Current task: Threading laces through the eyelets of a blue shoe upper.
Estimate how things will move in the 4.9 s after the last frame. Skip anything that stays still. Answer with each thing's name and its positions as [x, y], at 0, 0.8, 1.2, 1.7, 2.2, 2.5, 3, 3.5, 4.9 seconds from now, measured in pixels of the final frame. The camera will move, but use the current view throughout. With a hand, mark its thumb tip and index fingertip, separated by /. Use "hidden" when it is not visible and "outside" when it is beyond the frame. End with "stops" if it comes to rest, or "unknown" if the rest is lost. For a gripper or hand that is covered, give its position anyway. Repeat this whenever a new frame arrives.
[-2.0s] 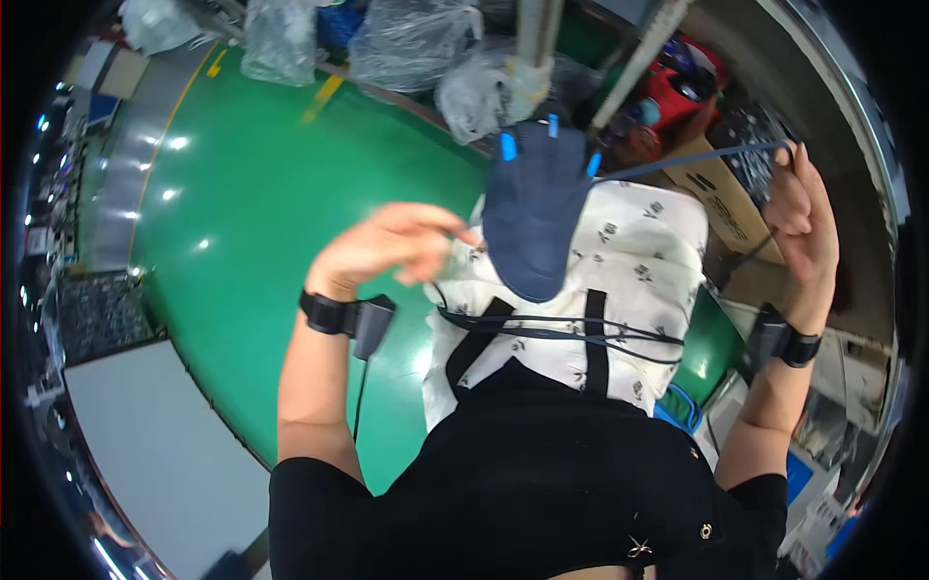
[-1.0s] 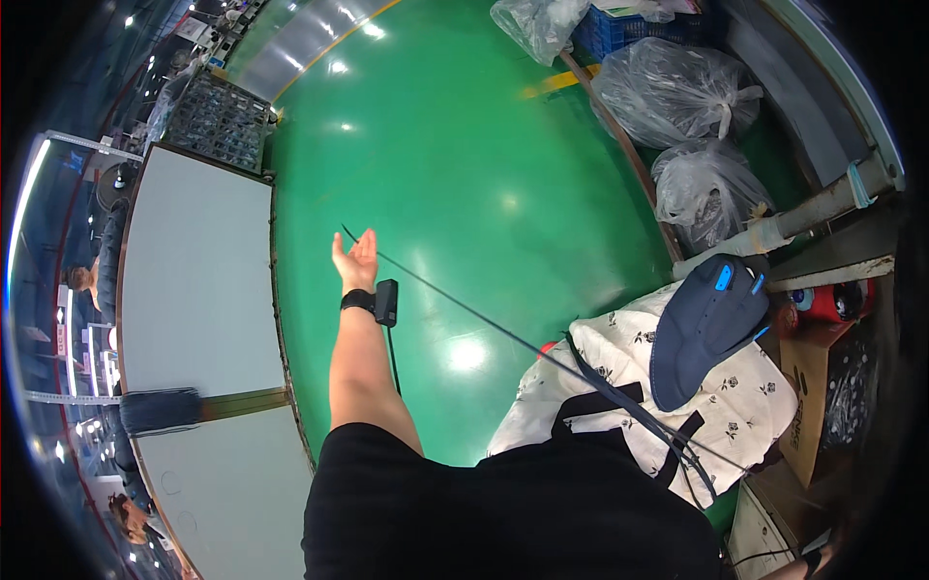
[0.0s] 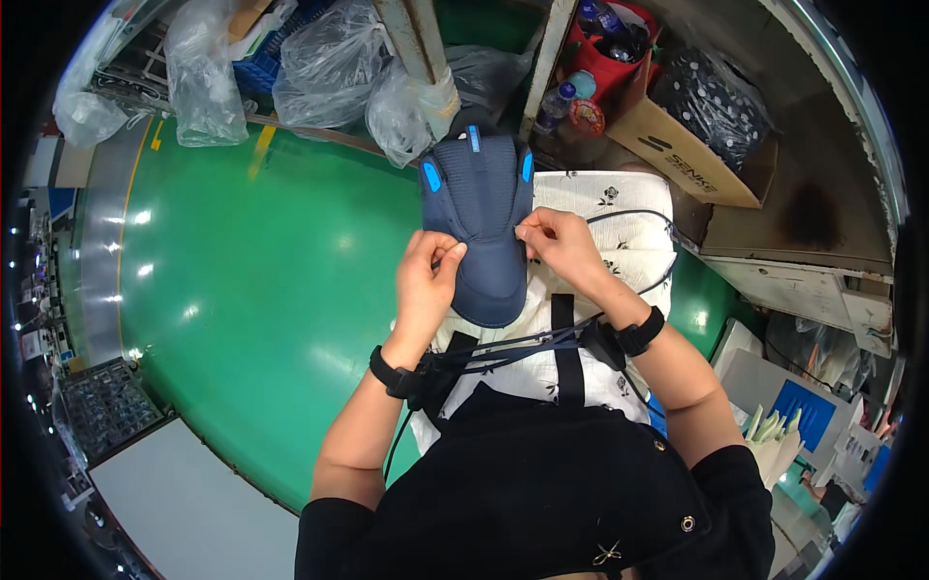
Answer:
left hand: [461, 250]/[456, 250] [451, 250]/[446, 249] [446, 253]/[457, 229] [451, 236]/[442, 226] [464, 220]/[456, 221] [462, 224]/[449, 221] [462, 222]/[455, 222] [456, 224]/[447, 224] [497, 341]/[499, 304]
right hand: [519, 232]/[520, 235] [526, 240]/[525, 228] [523, 238]/[510, 217] [518, 235]/[520, 218] [510, 210]/[513, 214] [510, 224]/[510, 223] [510, 202]/[513, 202] [490, 192]/[496, 196] [536, 199]/[534, 205]

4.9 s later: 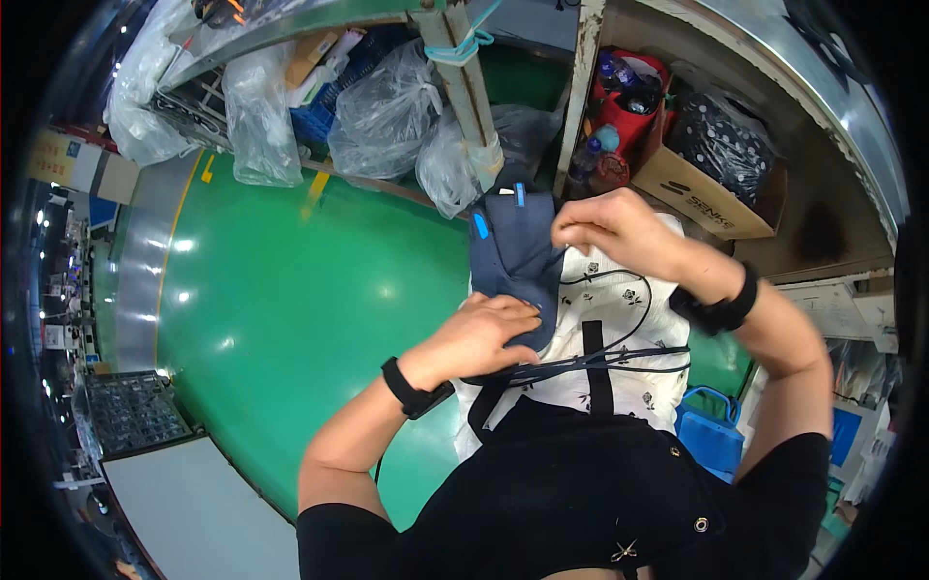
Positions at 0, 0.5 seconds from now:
left hand: [535, 361]/[537, 331] [548, 353]/[550, 309]

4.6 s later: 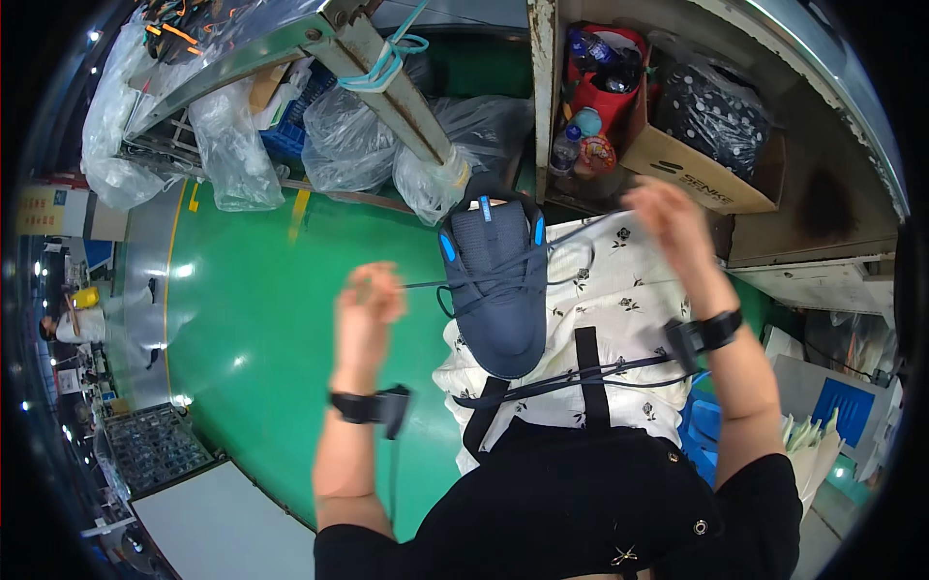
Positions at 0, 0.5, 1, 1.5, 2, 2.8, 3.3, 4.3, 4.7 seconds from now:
navy shoelace: [495, 275] [498, 279] [503, 282] [500, 284] [501, 285] [497, 284] [501, 284] [516, 285] [516, 280]
left hand: [374, 283]/[383, 269] [378, 267]/[377, 263] [462, 282]/[461, 285] [453, 283]/[447, 284] [450, 283]/[448, 281] [453, 281]/[457, 274] [461, 273]/[454, 268] [490, 255]/[482, 242] [486, 255]/[489, 247]
right hand: [660, 202]/[649, 184] [591, 210]/[585, 207] [545, 262]/[548, 262] [550, 259]/[542, 243] [553, 263]/[545, 247] [523, 254]/[531, 252] [531, 255]/[537, 250] [535, 312]/[533, 306] [546, 275]/[544, 276]

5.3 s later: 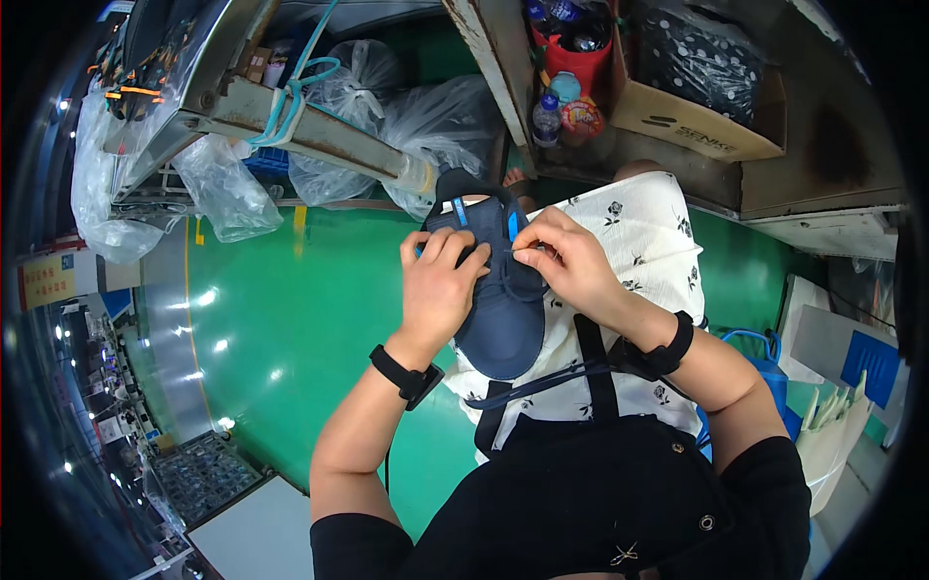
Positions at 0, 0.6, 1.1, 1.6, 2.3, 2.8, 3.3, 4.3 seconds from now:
navy shoelace: [502, 273] [487, 278] [481, 274] [477, 265] [490, 272] [479, 279] [488, 278] [492, 270]
left hand: [485, 268]/[485, 250] [458, 216]/[455, 216] [459, 269]/[452, 264] [373, 265]/[388, 261] [465, 304]/[469, 287] [491, 377]/[490, 366] [462, 302]/[469, 295] [448, 320]/[450, 297]
right hand: [521, 254]/[523, 249] [497, 249]/[498, 245] [477, 247]/[480, 232] [607, 147]/[593, 146] [541, 264]/[537, 250] [514, 270]/[516, 261] [509, 269]/[515, 258] [535, 257]/[539, 245]

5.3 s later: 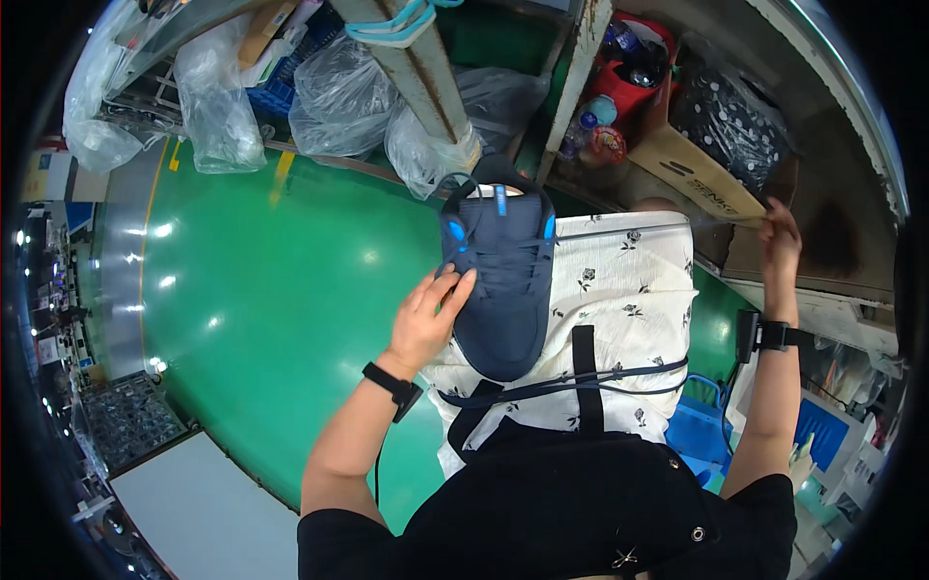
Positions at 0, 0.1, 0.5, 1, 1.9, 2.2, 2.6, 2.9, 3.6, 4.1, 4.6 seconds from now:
navy shoelace: [511, 264] [510, 263] [503, 264] [498, 263] [503, 266] [499, 267] [497, 268] [497, 268] [491, 271] [499, 254] [496, 262]
left hand: [450, 299]/[470, 279] [437, 306]/[457, 279] [327, 277]/[333, 254] [250, 290]/[249, 280] [452, 253]/[449, 256] [457, 248]/[451, 250] [462, 257]/[463, 231] [455, 262]/[455, 245] [469, 220]/[475, 207] [310, 244]/[320, 242] [437, 235]/[435, 233]
right hand: [770, 211]/[764, 201] [758, 214]/[753, 208] [537, 258]/[545, 276] [555, 261]/[554, 257] [570, 212]/[569, 210] [549, 249]/[551, 251] [547, 242]/[546, 234] [550, 247]/[543, 228] [479, 262]/[483, 277] [695, 200]/[685, 196] [553, 229]/[555, 229]

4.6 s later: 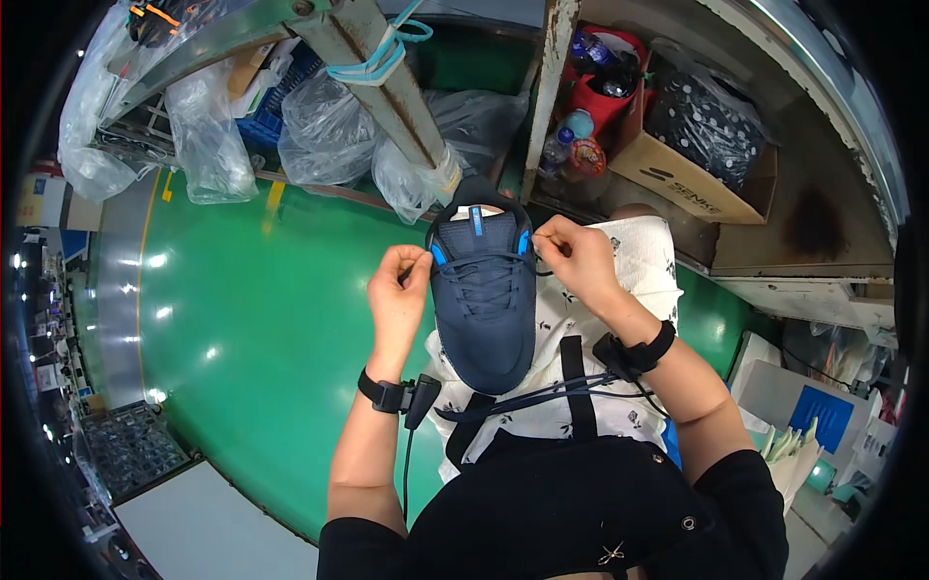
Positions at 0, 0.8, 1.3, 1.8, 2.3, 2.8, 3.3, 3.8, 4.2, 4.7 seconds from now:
navy blue shoe upper: [483, 293] [484, 295] [482, 294] [478, 291] [481, 295] [485, 293] [196, 499] hidden hidden hidden
navy shoelace: [483, 278] [485, 281] [486, 280] [483, 281] [481, 287] [484, 278] outside hidden hidden hidden
left hand: [425, 256]/[423, 254] [427, 261]/[424, 264] [437, 259]/[439, 233] [439, 261]/[431, 239] [452, 258]/[445, 260] [408, 247]/[412, 251] outside/[191, 265] unknown
right hand: [537, 243]/[539, 242] [533, 248]/[525, 228] [542, 243]/[533, 230] [527, 250]/[536, 231] [483, 256]/[488, 257] [528, 214]/[525, 209] [587, 209]/[571, 143] [835, 141]/[835, 113] unknown

